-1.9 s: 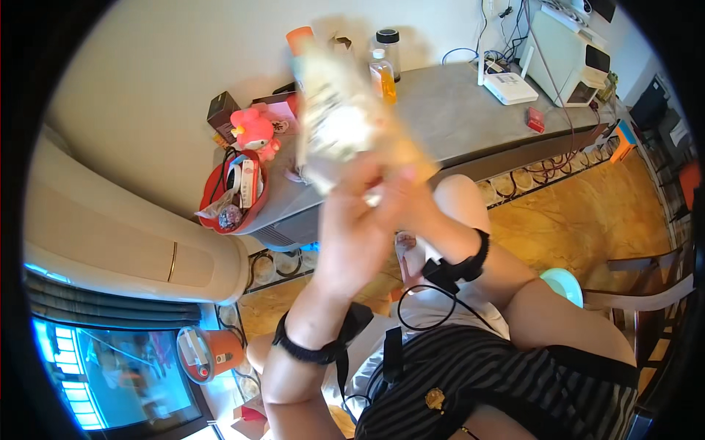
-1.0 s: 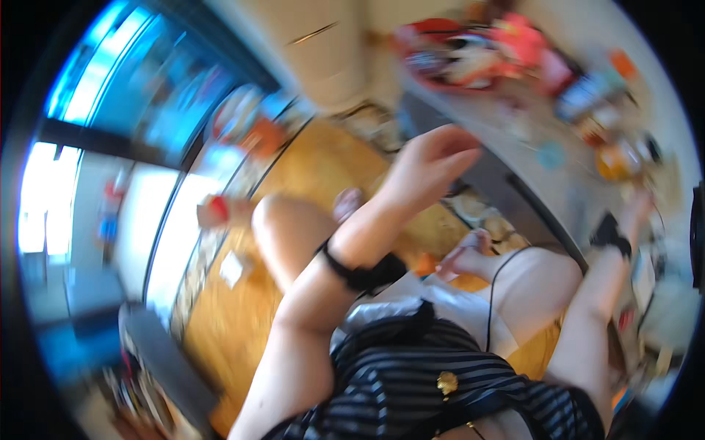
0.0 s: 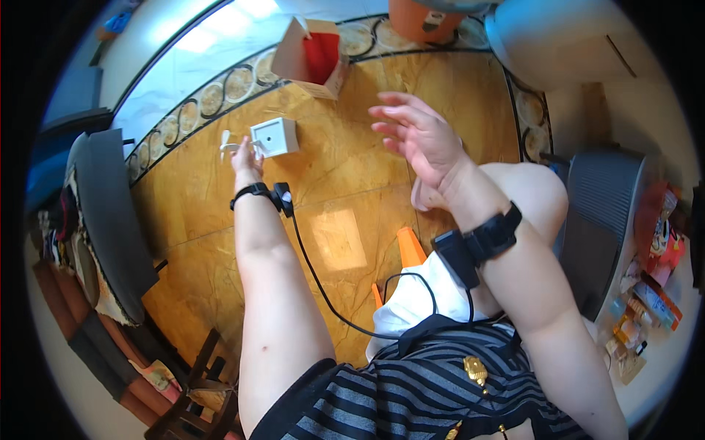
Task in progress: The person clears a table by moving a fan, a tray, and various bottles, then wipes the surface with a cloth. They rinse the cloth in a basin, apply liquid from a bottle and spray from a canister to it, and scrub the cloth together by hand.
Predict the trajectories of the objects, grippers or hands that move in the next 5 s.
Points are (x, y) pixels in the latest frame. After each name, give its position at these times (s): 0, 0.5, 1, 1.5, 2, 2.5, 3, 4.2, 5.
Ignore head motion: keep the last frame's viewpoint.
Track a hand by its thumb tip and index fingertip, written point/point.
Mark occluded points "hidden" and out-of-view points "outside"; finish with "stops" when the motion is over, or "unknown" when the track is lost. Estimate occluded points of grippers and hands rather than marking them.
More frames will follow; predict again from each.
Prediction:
white fan with box base: (274, 137) (293, 143) (307, 148) (369, 132) (670, 361) (611, 417) (588, 385) (599, 372) (599, 372)
red tray of odds and ends: (652, 225) (652, 225) (652, 225) (652, 225) (652, 225) (652, 225) (652, 225) (652, 225) (641, 248)
round black and white device: hidden hidden hidden hidden hidden hidden (659, 216) (659, 216) (650, 254)
left hand: (245, 136)/(240, 143) (263, 155)/(266, 154) (327, 147)/(285, 170) (350, 143)/(313, 129) (625, 340)/(672, 276) (580, 403)/(613, 404) (563, 372)/(575, 372) (634, 227)/(625, 199) (604, 242)/(616, 215)
right hand: (388, 110)/(377, 104) (375, 126)/(370, 124) (365, 131)/(358, 131) (409, 173)/(420, 111) (634, 295)/(674, 319) (606, 383)/(601, 406) (587, 372)/(576, 386) (618, 338)/(619, 333) (634, 301)/(640, 297)

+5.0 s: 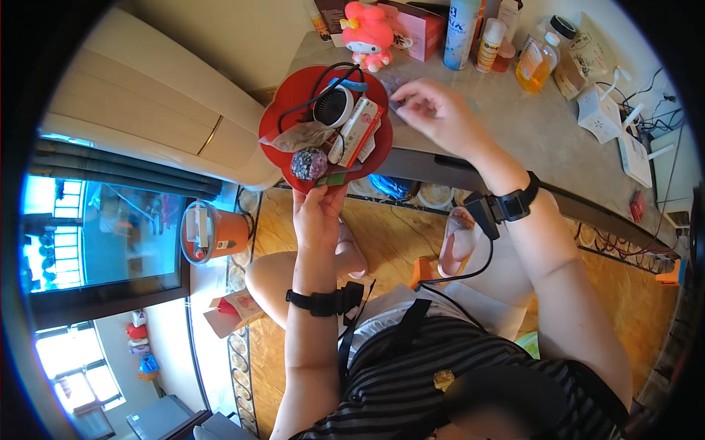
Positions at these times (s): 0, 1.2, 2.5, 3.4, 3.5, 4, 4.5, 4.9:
red tray of odds and ends: (326, 128) (324, 149) (351, 153) (357, 174) (337, 178) (298, 96) (300, 69) (311, 61)
round black and white device: (333, 106) (506, 86) (525, 100) (347, 167) (326, 173) (291, 83) (304, 50) (310, 44)
left hand: (325, 188)/(309, 165) (313, 206)/(306, 183) (334, 219)/(326, 192) (351, 224)/(339, 198) (335, 232)/(328, 210) (287, 132)/(290, 124) (301, 87)/(304, 86) (352, 98)/(341, 90)
right hand: (404, 112)/(398, 100) (518, 97)/(519, 93) (534, 115)/(536, 111) (383, 162)/(381, 157) (365, 172)/(359, 163) (391, 133)/(387, 120) (396, 128)/(388, 117) (388, 132)/(376, 123)

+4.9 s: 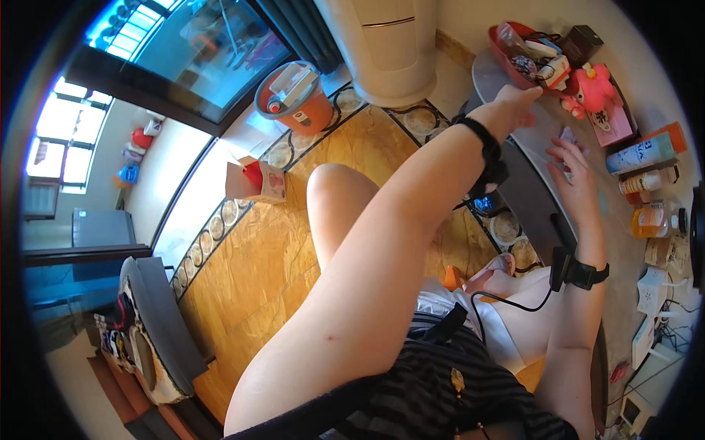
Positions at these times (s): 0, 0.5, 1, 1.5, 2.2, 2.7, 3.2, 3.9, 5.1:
open lint remover box with red contents: (256, 180) (256, 180) (249, 185) (279, 182) (278, 196) (501, 113) (627, 326) (655, 279) (658, 276)
bottle of orange liquid: (658, 220) (658, 220) (658, 220) (658, 220) (658, 220) (658, 220) (658, 220) (658, 220) (630, 199)
left hand: (541, 115)/(533, 99) (259, 179)/(263, 177) (263, 186)/(260, 181) (302, 145)/(301, 136) (275, 147)/(275, 136) (413, 138)/(425, 133) (629, 281)/(634, 289) (582, 256)/(599, 247) (629, 204)/(634, 180)
right hand: (553, 167)/(552, 152) (539, 178)/(535, 169) (516, 217)/(516, 212) (527, 242)/(528, 238) (525, 230)/(526, 224) (550, 301)/(638, 260) (599, 330)/(623, 345) (643, 284)/(654, 303) (646, 297)/(662, 308)

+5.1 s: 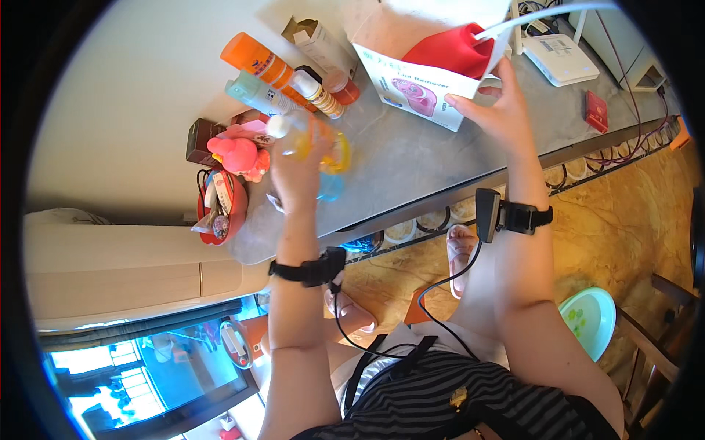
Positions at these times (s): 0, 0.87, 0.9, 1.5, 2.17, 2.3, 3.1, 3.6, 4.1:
open lint remover box with red contents: (427, 68) (486, 61) (488, 63) (480, 52) (502, 51) (502, 53) (468, 50) (373, 52) (371, 38)
bottle of orange liquid: (314, 143) (268, 153) stops
small clear spray bottle: hidden (362, 43) (362, 43) (369, 80) (320, 117) stops
clear tumbler with black lid: (377, 21) (377, 21) (377, 21) (377, 21) (377, 21) (377, 21) (364, 94) (356, 123) (358, 115)
left hand: (325, 138)/(305, 121) (347, 70)/(314, 58) (357, 60)/(323, 51) (379, 88)/(357, 81) (399, 91)/(347, 70) (397, 43)/(351, 39) (388, 94)/(347, 82) (382, 126)/(341, 113) (384, 119)/(347, 108)
right hand: (454, 99)/(486, 46) (506, 92)/(532, 57) (507, 94)/(534, 59) (496, 81)/(529, 49) (522, 85)/(550, 59) (522, 88)/(549, 64) (489, 86)/(516, 47) (413, 83)/(431, 59) (406, 77)/(415, 60)

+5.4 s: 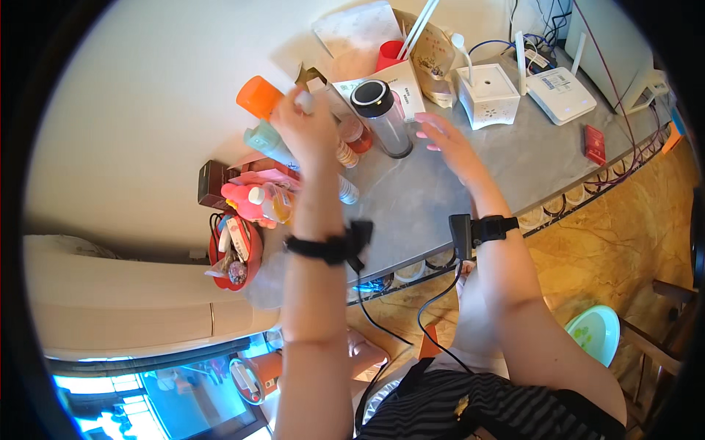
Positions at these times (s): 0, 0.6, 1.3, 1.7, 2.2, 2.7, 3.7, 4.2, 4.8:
narrow open white carton: (316, 88) (322, 94) (288, 5) (331, 44) (344, 65) stops
slim white bottle with orange stripes: (346, 154) (346, 154) (346, 154) (346, 154) (346, 154) (337, 146) (307, 60) (367, 33) hidden
left hand: (338, 100)/(303, 94) (302, 59)/(300, 63) outside/(219, 1) (276, 14)/(287, 28) (331, 42)/(331, 54) (321, 123)/(314, 108) (276, 77)/(271, 57) (340, 42)/(338, 22) (358, 62)/(360, 48)
right hand: (426, 123)/(417, 117) (399, 148)/(402, 120) (398, 149)/(404, 119) (398, 150)/(405, 118) (400, 149)/(406, 121) (399, 146)/(406, 120) (402, 147)/(411, 122) (410, 145)/(420, 119) (412, 146)/(421, 120)

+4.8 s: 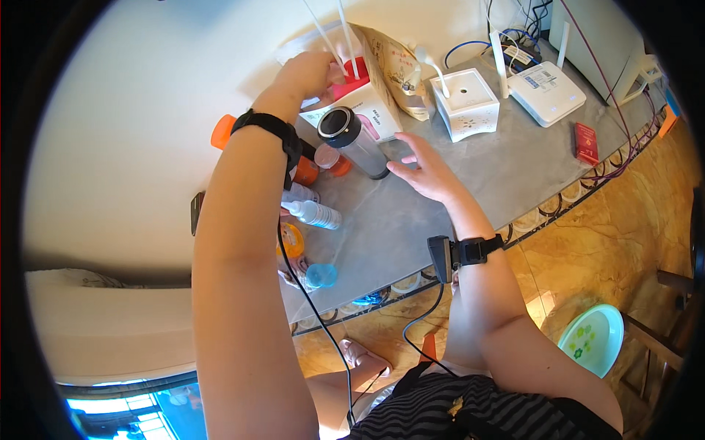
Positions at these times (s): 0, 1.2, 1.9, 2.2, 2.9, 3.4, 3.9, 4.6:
open lint remover box with red contents: (355, 93) (355, 93) (355, 93) (355, 93) (355, 93) (346, 121) (354, 112) (341, 79)
bottle of orange liquid: (290, 240) (290, 240) (270, 236) (200, 236) (316, 74) (332, 85) (341, 93) (352, 71)
clear tumbler with black lid: (354, 142) (356, 132) (405, 134) (402, 136) (397, 135) (397, 130) (402, 128) (414, 128)
narrow open white carton: (312, 88) (312, 88) (312, 88) (312, 88) (309, 104) (307, 115) (312, 85) (312, 80)
left hand: (329, 81)/(330, 65) (339, 213)/(312, 209) (272, 227)/(249, 234) (191, 234)/(171, 230) (321, 66)/(282, 64) (321, 95)/(321, 77) (323, 106)/(315, 83) (379, 99)/(348, 89)
right hand: (390, 165)/(399, 134) (357, 161)/(376, 119) (402, 161)/(415, 127) (402, 160)/(412, 122) (398, 163)/(413, 124) (398, 161)/(411, 121) (401, 160)/(413, 118) (411, 157)/(424, 119)

